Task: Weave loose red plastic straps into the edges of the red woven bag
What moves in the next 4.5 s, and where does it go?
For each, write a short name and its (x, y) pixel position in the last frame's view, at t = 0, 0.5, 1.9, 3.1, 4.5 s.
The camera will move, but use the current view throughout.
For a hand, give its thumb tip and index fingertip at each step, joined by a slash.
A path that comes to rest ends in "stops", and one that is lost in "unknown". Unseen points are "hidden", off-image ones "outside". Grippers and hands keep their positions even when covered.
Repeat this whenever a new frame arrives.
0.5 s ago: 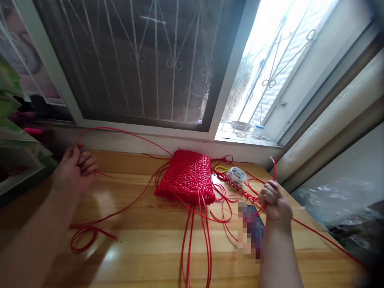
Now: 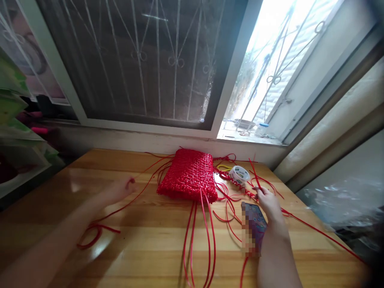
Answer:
long red plastic strap: (133, 180) (130, 167) (142, 151) (182, 158) (178, 198)
long red plastic strap: hidden (119, 184) (133, 183) (206, 187) (176, 226)
braided red strap with loose ends: (247, 192) (256, 198) hidden (226, 199) (226, 199)
left hand: (136, 185)/(134, 181) (131, 166)/(132, 165) (145, 153)/(149, 152) (179, 160)/(177, 166) (187, 156)/(189, 161)
right hand: (256, 187)/(254, 189) (285, 185)/(280, 184) unknown

